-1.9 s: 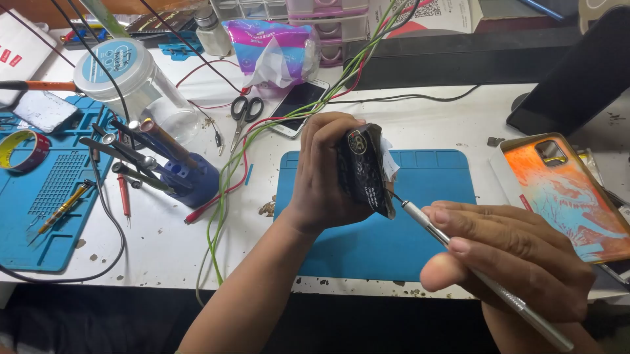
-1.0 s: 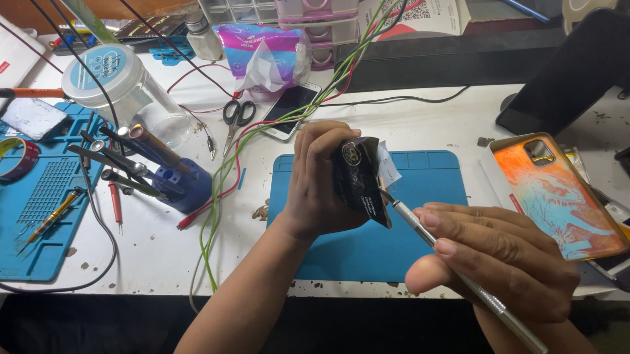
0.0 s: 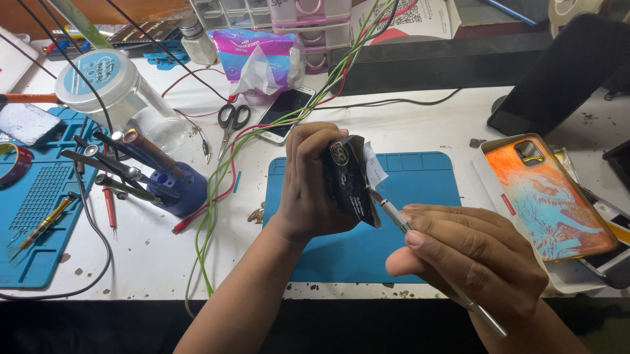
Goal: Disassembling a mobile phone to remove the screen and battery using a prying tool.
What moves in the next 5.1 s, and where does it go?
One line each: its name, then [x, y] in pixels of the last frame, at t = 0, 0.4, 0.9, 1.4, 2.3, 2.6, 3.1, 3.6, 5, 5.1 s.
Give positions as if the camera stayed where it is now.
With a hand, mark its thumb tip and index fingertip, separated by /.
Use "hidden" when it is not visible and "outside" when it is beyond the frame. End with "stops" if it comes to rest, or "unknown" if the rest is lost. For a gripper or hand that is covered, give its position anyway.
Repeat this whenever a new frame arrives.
silver craft knife: [438, 263] [427, 264] [431, 264] [433, 267] [432, 273] [430, 273] [443, 279] [434, 277] [539, 242] [567, 248]
left hand: [374, 188]/[343, 138] [367, 180]/[342, 139] [364, 179]/[347, 143] [373, 185]/[343, 143] [360, 175]/[335, 140] [376, 181]/[334, 141] [378, 183]/[334, 141] [375, 178]/[336, 140] stops
right hand: [389, 262]/[412, 242] [374, 260]/[400, 244] [375, 255]/[402, 241] [379, 263]/[405, 248] [374, 268]/[401, 249] [369, 269]/[396, 252] [381, 264]/[406, 251] [372, 261]/[394, 249] [478, 213]/[496, 201] [485, 212]/[491, 187]

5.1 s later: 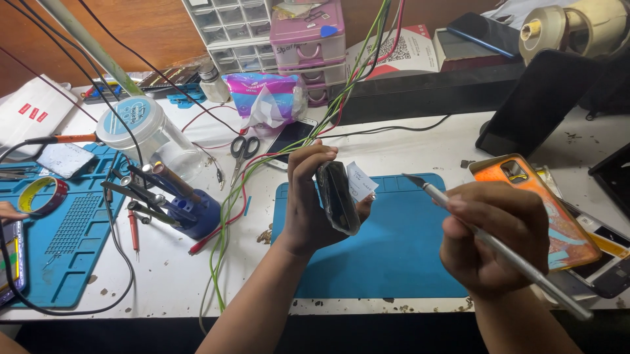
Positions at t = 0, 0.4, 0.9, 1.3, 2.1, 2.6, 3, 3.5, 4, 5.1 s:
silver craft knife: [492, 243] [408, 169] [396, 167] [407, 166] stops
black OG Plus screen package: [337, 197] [329, 193] [336, 196] [340, 195] [358, 201] [366, 202] [367, 200] [355, 193] [357, 193] [349, 184]
replacement phone screen: hidden hidden hidden hidden hidden hidden [392, 205] [401, 207] [401, 206] [411, 195]
left hand: [366, 194]/[331, 160] [362, 187]/[322, 151] [371, 192]/[330, 153] [383, 202]/[335, 152] [393, 209]/[350, 163] [373, 190]/[358, 170] [369, 183]/[362, 173] [359, 176]/[346, 161] [358, 181]/[352, 165] [351, 173]/[349, 155]
right hand: [453, 223]/[459, 201] [428, 173]/[411, 180] [415, 170]/[409, 175] [407, 165]/[397, 136] [421, 204]/[415, 181] [390, 221]/[392, 216] [388, 216]/[392, 214] [427, 217]/[428, 222] [423, 217]/[427, 222] [432, 192]/[440, 172]

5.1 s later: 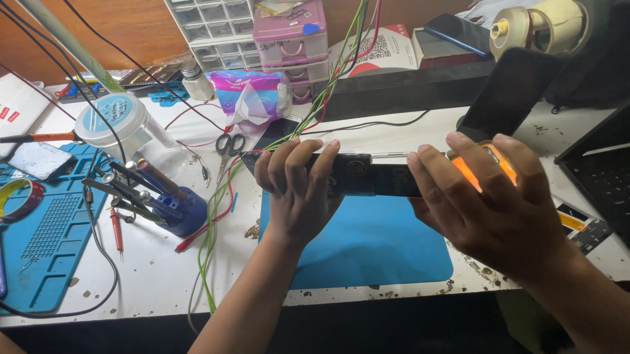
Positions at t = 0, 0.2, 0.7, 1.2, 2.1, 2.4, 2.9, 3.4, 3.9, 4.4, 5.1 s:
black OG Plus screen package: [335, 173] [331, 172] [323, 168] [304, 168] [319, 178] [322, 180] [323, 188] [323, 188] [323, 188] [322, 182] [414, 219]
replacement phone screen: [393, 181] [414, 177] [454, 173] [514, 318] [561, 352] [562, 353] [440, 318] [413, 316] [389, 302] [305, 227] [361, 216]
left hand: [335, 163]/[334, 145] [332, 160]/[325, 150] [338, 153]/[309, 145] [339, 188]/[316, 146] [321, 160]/[293, 140] [318, 163]/[290, 126] [381, 227]/[413, 267] [379, 281]/[440, 300] [355, 274]/[392, 263] [268, 225]/[292, 195] [345, 208]/[356, 198]
right hand: [412, 177]/[418, 158] [446, 188]/[457, 153] [493, 189]/[539, 145] [504, 257]/outside [576, 326]/outside [576, 320]/outside [439, 270]/[499, 305] [423, 275]/[467, 299] [438, 267]/[486, 263] [350, 224]/[351, 166] [406, 274]/[446, 220]

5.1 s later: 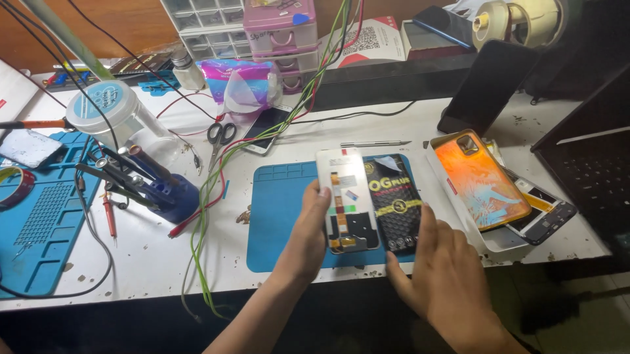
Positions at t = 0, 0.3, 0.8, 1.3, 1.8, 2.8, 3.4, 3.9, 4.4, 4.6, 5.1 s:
black OG Plus screen package: [396, 202] [431, 209] [398, 197] stops
replacement phone screen: [346, 201] [401, 207] [423, 208] [424, 209] [421, 208] [423, 204] [428, 198] [422, 192] stops
orange and blue phone case: [479, 179] [479, 179] [479, 179] [479, 179] [479, 179] [479, 179] [479, 179] [477, 175] [484, 160] [479, 159] [484, 177]
opened phone body with yellow flex cable: [537, 207] [537, 207] [537, 207] [537, 207] [537, 207] [537, 207] [533, 202] [532, 200] [548, 189] [564, 183] [593, 182]
left hand: [329, 190]/[341, 182] [389, 192]/[397, 186] [411, 202]/[399, 185] [409, 250]/[381, 203] [406, 263]/[395, 232] [412, 258]/[411, 239] [435, 254]/[426, 228] [497, 229]/[494, 227] [506, 207]/[496, 205] [494, 202]/[485, 203] [503, 229]/[500, 229]
right hand: [388, 254]/[425, 203] [410, 279]/[448, 228] [435, 263]/[452, 225] [442, 260]/[450, 233] [448, 264]/[445, 231] [544, 213]/[575, 184] [544, 187]/[537, 199] [545, 188]/[538, 189] [589, 185]/[572, 187] [615, 182]/[595, 186] outside/[617, 205]

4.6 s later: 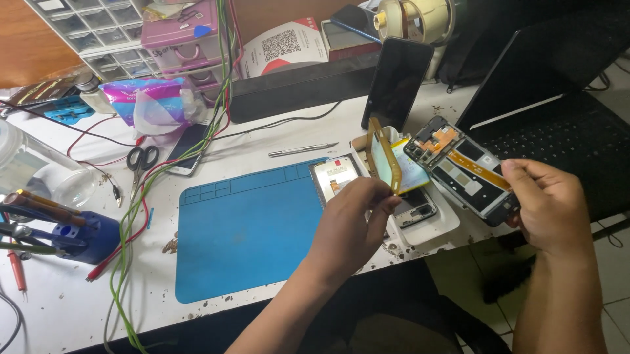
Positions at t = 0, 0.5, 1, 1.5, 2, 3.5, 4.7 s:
orange and blue phone case: [385, 157] [402, 172] [403, 175] [403, 175] [403, 175] [403, 175] [445, 176]
opened phone body with yellow flex cable: [466, 170] [484, 168] [392, 225] [274, 230] [253, 238] [238, 249] [241, 246]
left hand: [395, 201]/[389, 203] [420, 221]/[416, 222] [325, 261]/[335, 232] [252, 256]/[250, 228] [263, 262]/[261, 223] [234, 270]/[256, 227] [242, 265]/[257, 226]
right hand: [507, 164]/[494, 169] [527, 165]/[507, 187] [439, 234]/[417, 236] [299, 262]/[293, 242] [262, 289]/[261, 253] [428, 194]/[440, 191] [474, 192]/[478, 199]

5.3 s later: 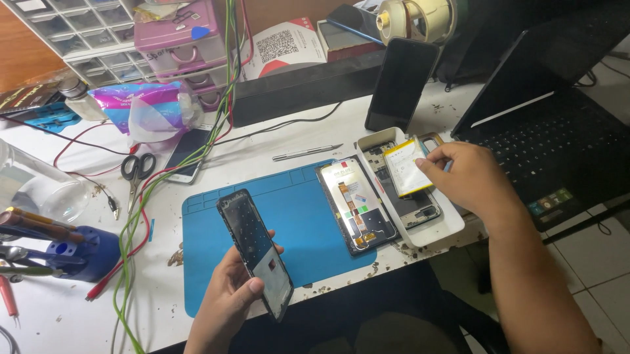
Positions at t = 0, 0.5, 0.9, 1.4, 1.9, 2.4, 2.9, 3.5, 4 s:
opened phone body with yellow flex cable: [255, 255] [259, 253] [275, 236] [267, 231] [264, 229] [264, 231] [268, 230] [267, 244] [267, 244]
white and yellow phone battery: [408, 167] [407, 169] [408, 169] [410, 168] [411, 167] [411, 170] [416, 171] [414, 168] [514, 177]
left hand: [262, 274]/[268, 233] [261, 278]/[273, 233] [297, 259]/[264, 240] [294, 241]/[249, 246] [295, 240]/[249, 246] [296, 240]/[237, 231] [313, 239]/[246, 208] [451, 253]/[413, 239] [468, 262]/[428, 220]
right hand: [419, 164]/[426, 168] [423, 162]/[428, 165] [446, 168]/[451, 158] [427, 169]/[436, 164] [418, 158]/[427, 167] [422, 159]/[427, 171] [430, 160]/[433, 168] [424, 154]/[425, 151] [510, 174]/[509, 148]

